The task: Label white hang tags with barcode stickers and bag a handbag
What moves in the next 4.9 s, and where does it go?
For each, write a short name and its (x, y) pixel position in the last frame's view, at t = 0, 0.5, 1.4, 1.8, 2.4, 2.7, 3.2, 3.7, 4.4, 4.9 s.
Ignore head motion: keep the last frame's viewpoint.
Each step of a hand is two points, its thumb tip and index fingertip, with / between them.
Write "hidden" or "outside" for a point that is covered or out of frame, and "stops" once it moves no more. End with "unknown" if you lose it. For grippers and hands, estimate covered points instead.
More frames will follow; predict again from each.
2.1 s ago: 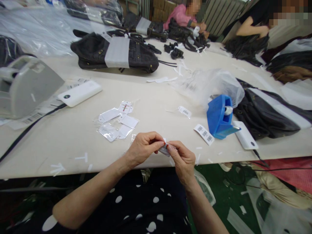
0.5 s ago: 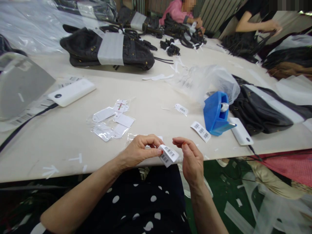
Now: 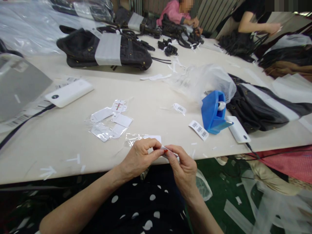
folded barcode sticker strip: (168, 152) (163, 148) (165, 158) (168, 162) (171, 129) (163, 115) stops
white barcode sticker: hidden hidden hidden hidden (190, 142) (186, 152) (178, 161) (171, 163) (178, 160) (180, 157)
left hand: (164, 150)/(163, 154) (163, 150)/(165, 153) (168, 153)/(168, 160) (168, 155)/(167, 164) (174, 127)/(173, 128) (173, 128)/(173, 126) (183, 146)/(180, 153) (178, 157)/(173, 156) (172, 147)/(169, 158) (172, 159)/(166, 162)
right hand: (168, 155)/(165, 149) (170, 151)/(165, 150) (171, 156)/(167, 150) (173, 153)/(168, 152) (196, 145)/(200, 138) (186, 160)/(199, 150) (181, 171)/(191, 150) (177, 174)/(179, 153) (181, 166)/(185, 159) (181, 163)/(180, 158)

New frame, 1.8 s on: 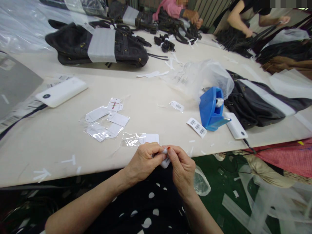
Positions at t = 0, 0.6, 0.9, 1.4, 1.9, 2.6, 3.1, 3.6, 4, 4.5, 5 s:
folded barcode sticker strip: (166, 160) (169, 127) (161, 113) stops
white barcode sticker: hidden (188, 140) (183, 151) (175, 159) (168, 162) (176, 158) (177, 156) (167, 158) (160, 161) (145, 175) (146, 176)
left hand: (165, 154)/(165, 163) (171, 125)/(171, 126) (170, 126)/(171, 124) (180, 144)/(177, 152) (175, 155)/(170, 154) (169, 146)/(166, 157) (169, 158)/(163, 161) (99, 162)/(94, 171) (88, 166)/(82, 173) (130, 166)/(132, 172) (149, 163)/(144, 171)
right hand: (171, 151)/(165, 150) (194, 143)/(198, 135) (183, 159)/(196, 147) (178, 170)/(188, 148) (174, 172)/(176, 152) (178, 165)/(182, 157) (178, 162)/(177, 157) (170, 157)/(170, 153) (165, 160)/(164, 154) (148, 186)/(153, 160) (150, 189)/(154, 159)

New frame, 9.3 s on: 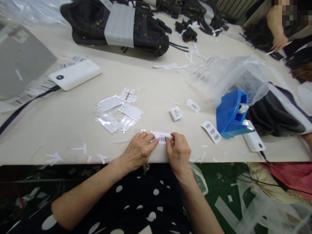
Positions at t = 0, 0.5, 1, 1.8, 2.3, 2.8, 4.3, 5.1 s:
white hang tag in clear sleeve: (159, 137) (159, 137) (159, 137) (157, 144) (162, 146) (169, 144) (198, 108) (199, 106)
white barcode sticker: (162, 139) (162, 139) (160, 139) (159, 145) (164, 147) (170, 145) (200, 110) (200, 107)
left hand: (152, 144)/(158, 140) (153, 145)/(160, 141) (151, 140)/(148, 132) (159, 146)/(157, 141) (166, 148)/(163, 144) (167, 145)/(164, 138) (150, 139)/(152, 137) (137, 118)/(132, 109)
right hand: (167, 139)/(168, 135) (167, 143)/(172, 134) (165, 142)/(169, 135) (165, 147)/(164, 143) (171, 150)/(171, 144) (175, 146)/(174, 143) (207, 109)/(214, 108) (173, 131)/(171, 125)

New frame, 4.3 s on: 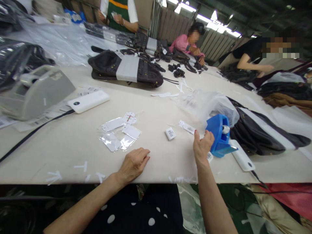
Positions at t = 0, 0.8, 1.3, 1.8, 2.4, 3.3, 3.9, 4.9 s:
white hang tag in clear sleeve: (132, 131) (133, 133) (136, 130) (162, 150) (162, 153) (160, 156) stops
left hand: (148, 156)/(149, 155) (137, 137)/(133, 129) (143, 127)/(134, 128) (157, 159)/(153, 162) (157, 161)/(152, 167) (155, 156)/(150, 160) (152, 156)/(148, 159) (147, 158)/(152, 160)
right hand: (196, 130)/(202, 128) (168, 149)/(167, 144) (166, 149)/(166, 144) (168, 149)/(169, 145) (161, 152)/(165, 148) (173, 152)/(170, 155) (171, 153)/(169, 157) (175, 140)/(173, 143)

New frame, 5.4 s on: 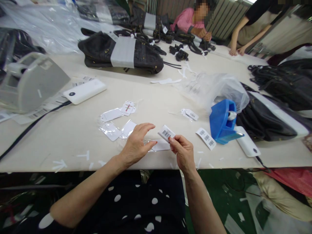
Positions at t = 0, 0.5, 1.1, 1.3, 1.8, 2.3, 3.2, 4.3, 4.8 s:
folded barcode sticker strip: (167, 134) (162, 146) (160, 151) (160, 151) (161, 153) (159, 154) (158, 128) stops
white barcode sticker: hidden hidden hidden hidden hidden (183, 144) (173, 156) (169, 150) (170, 150)
left hand: (154, 141)/(156, 129) (161, 149)/(160, 151) (162, 150)/(161, 155) (162, 150)/(160, 155) (164, 151)/(160, 158) (159, 151)/(157, 153) (172, 150)/(167, 158) (163, 154)/(165, 150) (162, 151)/(162, 153)
right hand: (171, 139)/(171, 143) (172, 149)/(177, 136) (164, 153)/(160, 143) (165, 153)/(159, 145) (168, 152)/(160, 155) (187, 146)/(177, 146) (171, 158)/(180, 152) (174, 149)/(176, 146) (174, 149)/(176, 146)

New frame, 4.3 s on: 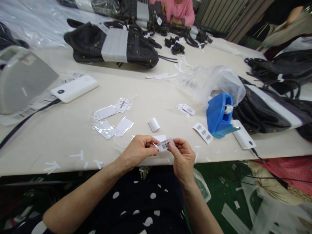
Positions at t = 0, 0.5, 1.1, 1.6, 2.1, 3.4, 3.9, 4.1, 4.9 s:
white barcode sticker: (165, 146) (166, 146) (161, 153) (155, 160) (153, 161) (159, 153) (166, 144) (165, 143) (159, 141)
left hand: (159, 151)/(161, 147) (158, 147)/(158, 149) (158, 145)/(155, 146) (161, 146)/(157, 142) (113, 159)/(113, 159) (114, 164)/(120, 154) (149, 140)/(151, 139) (153, 143)/(155, 141) (149, 145)/(152, 146)
right hand: (170, 145)/(172, 142) (171, 145)/(173, 141) (164, 151)/(168, 139) (156, 159)/(160, 140) (157, 158)/(159, 144) (162, 151)/(165, 140) (171, 144)/(173, 137) (171, 144)/(172, 139) (162, 141)/(166, 138)

